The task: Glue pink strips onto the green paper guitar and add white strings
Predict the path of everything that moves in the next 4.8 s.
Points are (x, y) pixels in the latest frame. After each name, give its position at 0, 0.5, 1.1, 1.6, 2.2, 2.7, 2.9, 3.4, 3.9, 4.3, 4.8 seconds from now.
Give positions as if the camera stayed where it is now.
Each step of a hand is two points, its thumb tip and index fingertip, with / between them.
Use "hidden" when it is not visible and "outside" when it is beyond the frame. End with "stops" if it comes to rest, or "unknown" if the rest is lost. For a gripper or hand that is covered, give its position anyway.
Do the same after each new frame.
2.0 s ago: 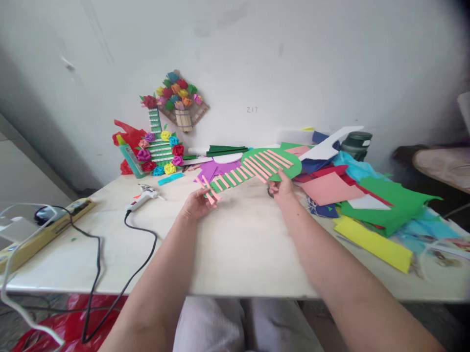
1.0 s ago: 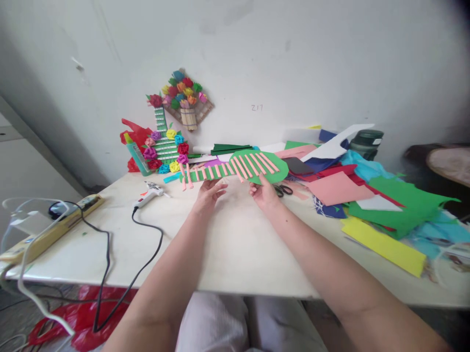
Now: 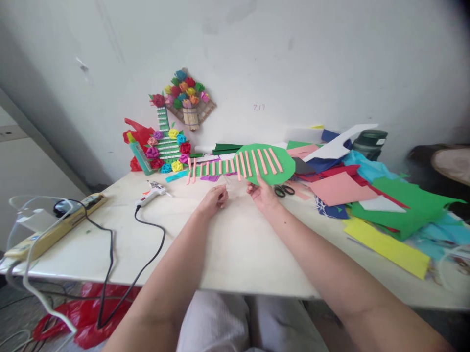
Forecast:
green paper guitar with pink strips: (248, 164) (242, 167) (238, 168) (243, 165) (236, 165) (231, 168) (222, 164) (232, 171) (226, 170) (225, 169) (229, 171)
left hand: (228, 185)/(222, 196) (234, 192)/(233, 196) (227, 182)/(227, 190) (235, 193)/(234, 194) (237, 189)/(237, 193) (232, 186)/(228, 190) (228, 186)/(223, 188) (227, 189)/(221, 192) (225, 185)/(224, 188) (227, 186)/(226, 190) (231, 190)/(231, 194)
right hand: (257, 172)/(254, 177) (250, 176)/(246, 181) (245, 179)/(242, 182) (247, 177)/(244, 181) (243, 179)/(240, 184) (238, 183)/(233, 188) (244, 179)/(240, 187) (270, 170)/(273, 177) (263, 175)/(264, 179) (255, 174)/(256, 170) (233, 181)/(233, 179)

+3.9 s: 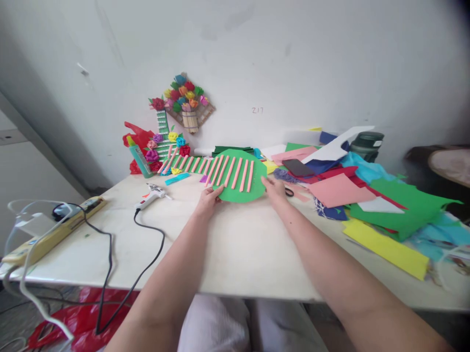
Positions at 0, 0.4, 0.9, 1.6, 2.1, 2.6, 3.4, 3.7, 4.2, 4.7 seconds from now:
left hand: (224, 187)/(224, 190) (226, 188)/(226, 192) (230, 192)/(230, 196) stops
right hand: (262, 177)/(263, 181) (254, 176)/(255, 172) (232, 184)/(233, 182) (235, 162)/(236, 167) (233, 183)/(234, 184) (229, 166)/(232, 169) (230, 177)/(230, 180) (234, 165)/(236, 169) (228, 175)/(229, 177) (230, 166)/(231, 174)

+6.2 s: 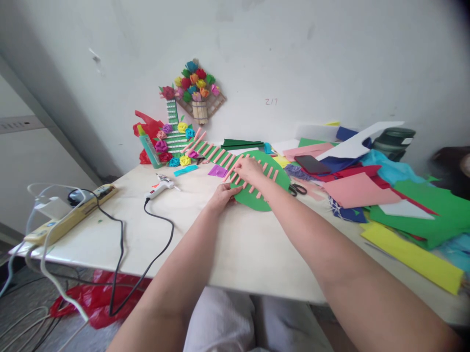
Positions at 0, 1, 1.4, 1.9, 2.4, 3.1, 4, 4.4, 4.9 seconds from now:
green paper guitar with pink strips: (240, 170) (242, 170) (243, 170) (242, 170) (241, 170) (249, 170) (250, 169) (256, 161) (251, 165)
left hand: (243, 188)/(240, 192) (242, 188)/(241, 189) (240, 187)/(240, 189) (237, 185)/(237, 187) (232, 183)/(233, 181) (218, 173)/(224, 183) (226, 179)/(224, 182) (233, 194)/(236, 193) (244, 199)/(242, 203)
right hand: (237, 168)/(237, 171) (248, 166)/(252, 172) (262, 161)/(260, 168) (290, 165)/(290, 168) unknown

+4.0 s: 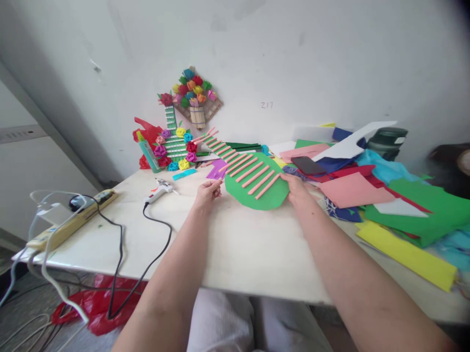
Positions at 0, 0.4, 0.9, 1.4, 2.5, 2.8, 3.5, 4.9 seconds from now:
green paper guitar with pink strips: (246, 171) (251, 163) (246, 168) (241, 173) stops
left hand: (222, 181)/(221, 185) (229, 197)/(233, 195) (239, 201)/(238, 206) (239, 192)/(234, 200) (246, 196)/(241, 201) (246, 195)/(240, 199) (233, 184)/(243, 189) (239, 190)/(244, 193)

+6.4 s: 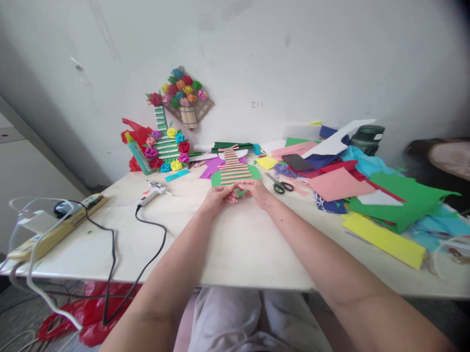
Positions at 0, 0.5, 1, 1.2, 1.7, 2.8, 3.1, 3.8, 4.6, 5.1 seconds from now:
left hand: (234, 188)/(236, 191) (233, 188)/(237, 190) (233, 188)/(233, 191) (233, 186)/(235, 191) (230, 185)/(241, 187) (224, 181)/(236, 183) (224, 181)/(237, 181) (226, 181)/(239, 185) (223, 180)/(241, 183) (226, 182)/(244, 186)
right hand: (239, 186)/(234, 185) (235, 191)/(230, 190) (235, 185)/(236, 186) (232, 186)/(230, 184) (238, 181)/(238, 188) (240, 183)/(241, 188) (245, 181)/(246, 188) (240, 182)/(240, 183) (248, 173)/(249, 184) (242, 182)/(245, 189)

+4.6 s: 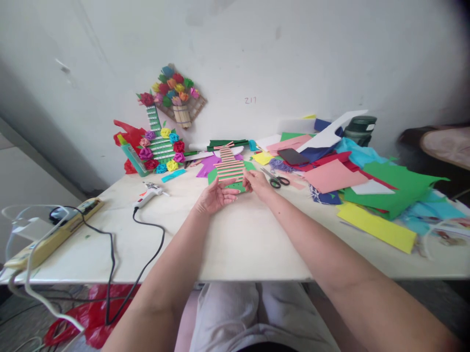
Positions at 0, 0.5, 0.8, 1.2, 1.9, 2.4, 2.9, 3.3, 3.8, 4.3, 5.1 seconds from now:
left hand: (218, 178)/(236, 180) (222, 179)/(240, 183) (224, 180)/(242, 182) (220, 179)/(241, 183) (222, 180)/(241, 189) (220, 179)/(237, 183) (221, 179)/(237, 183) (221, 179)/(239, 181) (221, 179)/(237, 180) (228, 184)/(241, 184) (234, 193)/(232, 198)
right hand: (243, 170)/(245, 181) (238, 179)/(241, 186) (243, 177)/(242, 184) (257, 171)/(255, 177) (238, 170)/(245, 181) (236, 181)/(240, 185) (235, 182)/(242, 185) (238, 176)/(244, 180) (239, 177)/(241, 180) (239, 183)/(241, 185) (272, 157)/(273, 163)

